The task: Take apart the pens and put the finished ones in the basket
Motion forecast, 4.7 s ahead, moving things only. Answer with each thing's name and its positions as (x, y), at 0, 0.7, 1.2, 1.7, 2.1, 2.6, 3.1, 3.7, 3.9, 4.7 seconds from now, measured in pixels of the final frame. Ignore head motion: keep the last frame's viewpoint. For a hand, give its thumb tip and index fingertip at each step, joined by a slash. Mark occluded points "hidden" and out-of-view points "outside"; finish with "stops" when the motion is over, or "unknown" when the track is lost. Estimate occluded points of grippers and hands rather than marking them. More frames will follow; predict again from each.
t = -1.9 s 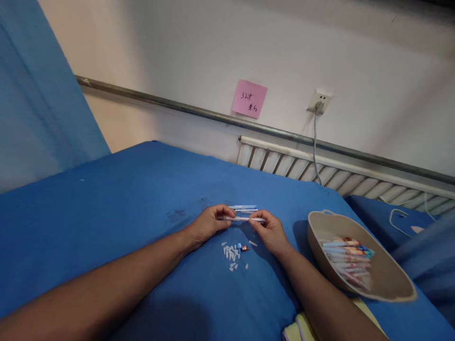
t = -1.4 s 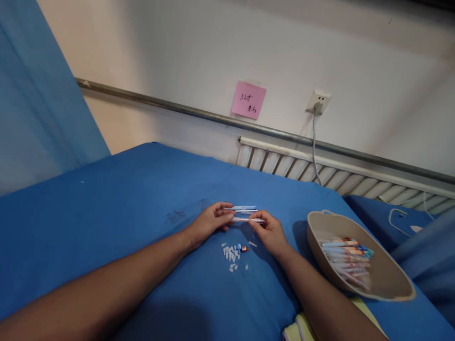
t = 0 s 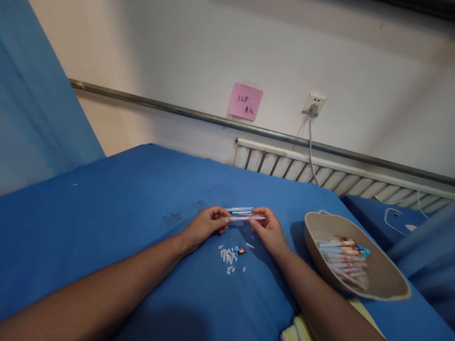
pink pen: (242, 219) (244, 219) (247, 205) (360, 261) (358, 268) (358, 268) hidden hidden hidden hidden
left hand: (233, 220)/(230, 218) (237, 228)/(234, 223) (248, 217)/(244, 217) (350, 254)/(352, 255) unknown
right hand: (250, 219)/(253, 213) (260, 209)/(259, 218) (266, 198)/(254, 209) unknown

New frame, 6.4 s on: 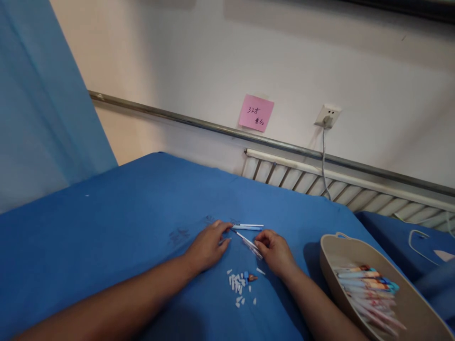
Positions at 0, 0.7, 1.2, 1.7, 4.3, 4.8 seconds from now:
white pen refill: (247, 240) (245, 238) (242, 240) (243, 242) (262, 239) (261, 240)
left hand: (229, 240)/(235, 228) (228, 232)/(232, 228) (236, 235)/(235, 236) (239, 238)/(238, 240) unknown
right hand: (257, 242)/(256, 243) (257, 244)/(250, 241) (254, 247)/(246, 241) (251, 247)/(247, 248) (260, 239)/(262, 225) (261, 242)/(263, 226)

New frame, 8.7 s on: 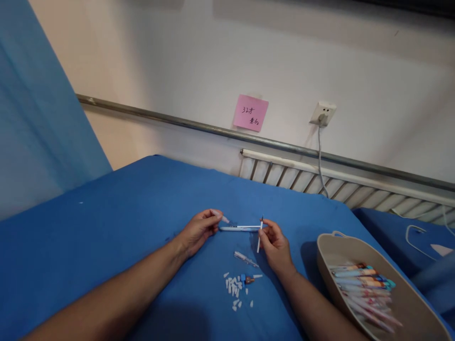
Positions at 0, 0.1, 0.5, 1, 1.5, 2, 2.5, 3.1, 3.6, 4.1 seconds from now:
pink pen front barrel: (221, 217) (222, 213) (228, 221) (229, 219) (234, 228) (237, 237) (236, 242) (229, 228) (235, 232) (239, 236)
pink pen rear barrel: (245, 259) (245, 259) (245, 259) (245, 259) (245, 259) (245, 259) (245, 259) (244, 256) (271, 228) (270, 228)
white pen refill: (259, 236) (258, 238) (253, 244) (248, 241) (244, 243) (247, 242) (253, 244) (237, 213) (247, 226) (252, 231)
left hand: (225, 215)/(223, 216) (223, 215)/(221, 214) (230, 219)/(229, 220) (233, 219)/(232, 221) (241, 232)/(238, 230) (246, 239)/(239, 238) (248, 245)/(244, 242) (234, 227)/(238, 222) (238, 233)/(241, 231) (241, 238)/(243, 236)
right hand: (260, 232)/(261, 222) (259, 235)/(259, 224) (253, 242)/(249, 232) (250, 245)/(243, 239) (248, 249)/(242, 244) (250, 243)/(247, 243) (268, 233)/(253, 225) (250, 250)/(250, 247) (264, 227)/(267, 221) (267, 226)/(270, 223)

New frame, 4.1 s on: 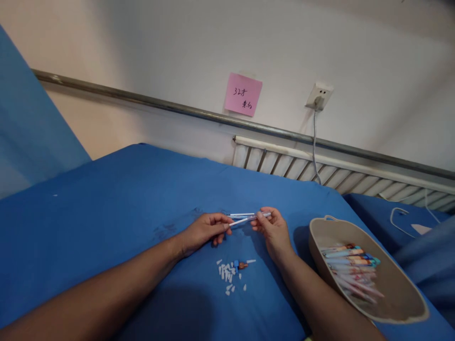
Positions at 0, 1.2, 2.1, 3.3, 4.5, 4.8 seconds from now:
pink pen front barrel: (231, 224) (222, 225) (230, 224) (231, 223) (351, 272) (358, 277)
pink pen rear barrel: (261, 216) (248, 230) (249, 228) (250, 225) (384, 288) (385, 292)
left hand: (232, 227)/(234, 224) (232, 230)/(232, 221) (230, 220)/(228, 224) (230, 218)/(226, 224) (349, 259)/(350, 257) (352, 266)/(350, 260)
right hand: (258, 213)/(262, 210) (243, 230)/(241, 231) (246, 228)/(243, 229) (243, 224)/(242, 224) (248, 212)/(245, 213) (249, 212)/(246, 216)

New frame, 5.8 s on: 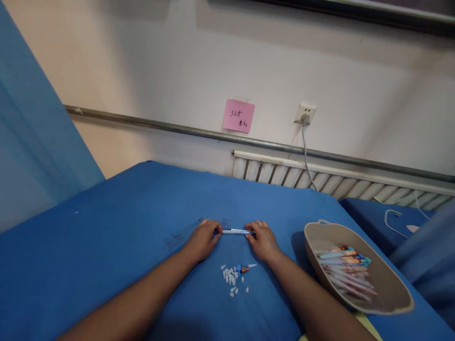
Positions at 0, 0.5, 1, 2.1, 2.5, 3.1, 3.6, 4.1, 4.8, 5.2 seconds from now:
light blue pen front barrel: (229, 232) (222, 233) (228, 229) (219, 215) (218, 216) (221, 219) (222, 223) (237, 237) (224, 218) (228, 222)
light blue pen rear barrel: (244, 232) (242, 236) (245, 235) (241, 251) (241, 251) (241, 251) (241, 251) (241, 251) (241, 251) (253, 219)
white pen refill: (241, 229) (240, 230) (236, 237) (234, 238) (241, 225) (241, 225) (239, 227) (245, 234) (232, 205) (240, 217)
left hand: (220, 235)/(223, 235) (219, 236)/(224, 231) (221, 228)/(223, 225) (215, 216)/(215, 216) (213, 216)/(213, 220) (216, 217)/(216, 222) (219, 221)/(218, 224) (235, 241)/(236, 240) (225, 226)/(226, 226) (227, 227)/(227, 225)
right hand: (248, 234)/(245, 229) (251, 239)/(246, 231) (248, 239)/(247, 237) (247, 239)/(241, 238) (249, 234)/(243, 232) (250, 231)/(244, 231) (250, 230)/(243, 230) (249, 228)/(242, 219) (242, 254)/(238, 249) (255, 220)/(252, 223)

